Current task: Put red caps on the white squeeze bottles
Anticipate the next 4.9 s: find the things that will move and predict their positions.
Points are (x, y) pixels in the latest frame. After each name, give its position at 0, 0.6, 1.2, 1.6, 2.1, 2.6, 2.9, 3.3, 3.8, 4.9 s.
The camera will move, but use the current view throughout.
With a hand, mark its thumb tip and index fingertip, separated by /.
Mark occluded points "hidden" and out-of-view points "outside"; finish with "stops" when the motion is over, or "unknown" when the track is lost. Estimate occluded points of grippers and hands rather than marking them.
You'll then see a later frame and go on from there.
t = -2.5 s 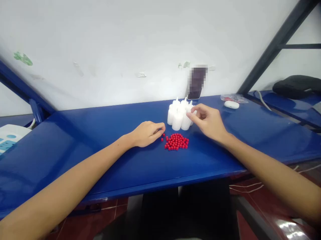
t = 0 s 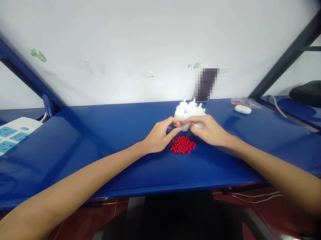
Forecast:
stack of white nozzle lids: (198, 125) (193, 120) (181, 123) (181, 126) hidden hidden hidden (184, 125) (184, 125) (184, 129)
white nozzle lid: hidden hidden hidden hidden hidden hidden hidden (169, 116) (160, 119) hidden
left hand: (181, 129)/(180, 129) (176, 123)/(175, 125) (176, 122)/(175, 121) (176, 121)/(174, 119) (176, 127)/(176, 124) (179, 130)/(179, 127) (180, 129)/(179, 126) (165, 112)/(162, 114) (163, 119)/(164, 117) (174, 123)/(174, 121)
right hand: (192, 127)/(182, 128) (187, 122)/(182, 124) (175, 128)/(182, 130) (172, 122)/(180, 130) (170, 121)/(181, 132) (172, 125)/(183, 133) (172, 125)/(183, 132) (176, 117)/(181, 131) (178, 117)/(183, 130) (177, 126)/(177, 130)

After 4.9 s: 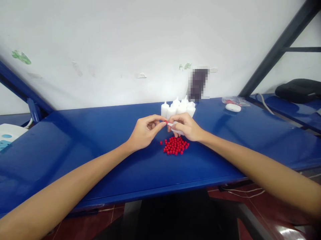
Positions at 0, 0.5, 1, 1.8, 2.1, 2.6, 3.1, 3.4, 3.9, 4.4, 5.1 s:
stack of white nozzle lids: (177, 129) (177, 125) (178, 124) (180, 123) (181, 123) (183, 117) (175, 124) (177, 126) (178, 128) hidden hidden
white nozzle lid: hidden hidden (163, 123) (151, 118) (149, 119) stops
small red cap: (167, 123) hidden hidden hidden (148, 113) (147, 113) (147, 113) (147, 113) (147, 113) (147, 113) hidden
small red cap: hidden hidden hidden (161, 143) (161, 143) (162, 144) (165, 132) (168, 124) hidden hidden hidden
left hand: (166, 124)/(167, 122) (169, 129)/(170, 129) (161, 117)/(160, 119) (153, 113)/(151, 114) (150, 116)/(150, 116) (161, 142)/(153, 143) (165, 127)/(162, 131) (169, 128)/(168, 131) (168, 132)/(167, 133) (165, 130)/(161, 134) (144, 108)/(138, 118)
right hand: (170, 126)/(170, 131) (164, 128)/(176, 130) (166, 119)/(161, 121) (173, 115)/(176, 125) (177, 118)/(178, 125) (178, 119)/(177, 123) (171, 125)/(174, 132) (173, 129)/(177, 133) (167, 129)/(180, 134) (163, 126)/(169, 132) (179, 116)/(177, 119)

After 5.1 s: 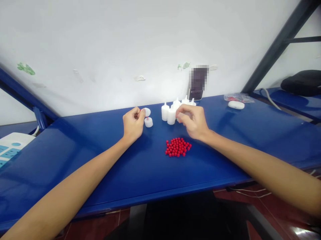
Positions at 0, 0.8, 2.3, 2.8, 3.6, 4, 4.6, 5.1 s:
stack of white nozzle lids: hidden (182, 122) hidden hidden (185, 117) (174, 120) (173, 119) (172, 126)
small red cap: hidden hidden (167, 127) (155, 118) (138, 106) (145, 108) stops
left hand: (145, 111)/(139, 121) (164, 139)/(166, 140) (167, 131)/(170, 129) (166, 134)/(170, 131) (143, 107)/(140, 108) (149, 110)/(145, 110) (164, 141)/(167, 143) (168, 144)/(169, 143)
right hand: (179, 117)/(178, 120) (176, 123)/(179, 130) (165, 129)/(171, 133) (168, 132)/(169, 137) (174, 120)/(175, 121) (173, 123)/(167, 124) (168, 122)/(162, 123) (171, 130)/(165, 132)

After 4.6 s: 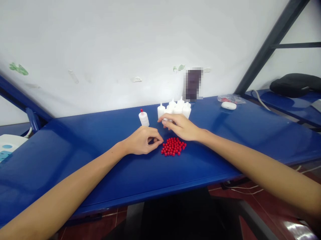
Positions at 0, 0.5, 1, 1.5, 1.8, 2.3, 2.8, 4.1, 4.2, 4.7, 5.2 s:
stack of white nozzle lids: (168, 120) (167, 127) hidden hidden hidden hidden hidden hidden hidden hidden hidden
white nozzle lid: hidden hidden (167, 132) (154, 121) (145, 114) (143, 112) (139, 113) stops
stack of white nozzle lids: (169, 111) (169, 111) (169, 111) (169, 111) (169, 111) (166, 122) (172, 126) (165, 124) stops
small red cap: hidden hidden (164, 132) (150, 118) (142, 109) stops
left hand: (160, 141)/(163, 143) (164, 144)/(165, 143) (161, 134)/(164, 132) (162, 132)/(164, 129) (145, 112)/(142, 112) (141, 110)/(142, 109) (164, 143)/(165, 143) (167, 152)/(158, 150) (167, 152)/(158, 150) (167, 152)/(156, 152) (167, 150)/(157, 153)
right hand: (164, 122)/(158, 123) (166, 130)/(161, 132) (163, 137)/(166, 139) (160, 130)/(157, 130) (171, 113)/(167, 104) (162, 119)/(165, 118) (166, 117)/(163, 115) (162, 125)/(160, 124) (162, 127)/(160, 127) (163, 127)/(162, 128) (163, 127)/(158, 123)

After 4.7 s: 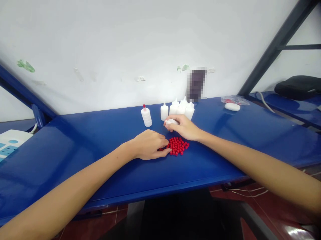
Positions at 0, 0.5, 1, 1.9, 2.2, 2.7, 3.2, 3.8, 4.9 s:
stack of white nozzle lids: (172, 123) (171, 122) (170, 125) (171, 131) (172, 130) (171, 124) (170, 119) hidden hidden
small red cap: hidden hidden (162, 125) (165, 133) hidden hidden hidden hidden (166, 124)
small red cap: hidden hidden hidden hidden hidden hidden (167, 112) (163, 122) hidden
left hand: (170, 151)/(158, 150) (169, 150)/(159, 152) (163, 129)/(155, 137) (165, 136)/(158, 140) (165, 136)/(159, 141) (168, 135)/(163, 141) (162, 129)/(157, 138) (161, 122)/(150, 133) (171, 141)/(161, 140)
right hand: (166, 126)/(165, 127) (166, 126)/(161, 122) (165, 128)/(163, 129) (163, 135)/(173, 135) (162, 132)/(174, 136) (166, 126)/(173, 132) (167, 122)/(165, 119) (164, 132)/(163, 123) (160, 139)/(172, 144)

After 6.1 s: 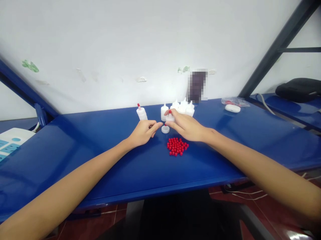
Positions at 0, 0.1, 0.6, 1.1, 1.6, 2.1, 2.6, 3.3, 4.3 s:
stack of white nozzle lids: (171, 119) (170, 119) (167, 123) hidden hidden hidden hidden hidden (178, 120)
white nozzle lid: hidden hidden hidden hidden hidden hidden hidden (167, 120) (158, 120)
small red cap: (167, 113) (165, 114) (163, 118) (166, 121) hidden hidden hidden hidden hidden
left hand: (163, 124)/(154, 136) (163, 124)/(154, 134) (162, 125)/(161, 122) (164, 130)/(164, 122) (168, 134)/(171, 133) (168, 135)/(174, 130) (168, 133)/(172, 130) (164, 119)/(166, 117) (162, 131)/(167, 129)
right hand: (168, 123)/(166, 117) (166, 124)/(165, 118) (164, 127)/(162, 123) (168, 128)/(167, 121) (164, 137)/(167, 131) (170, 132)/(167, 131) (166, 133)/(161, 123) (175, 117)/(177, 123) (172, 122)/(169, 119)

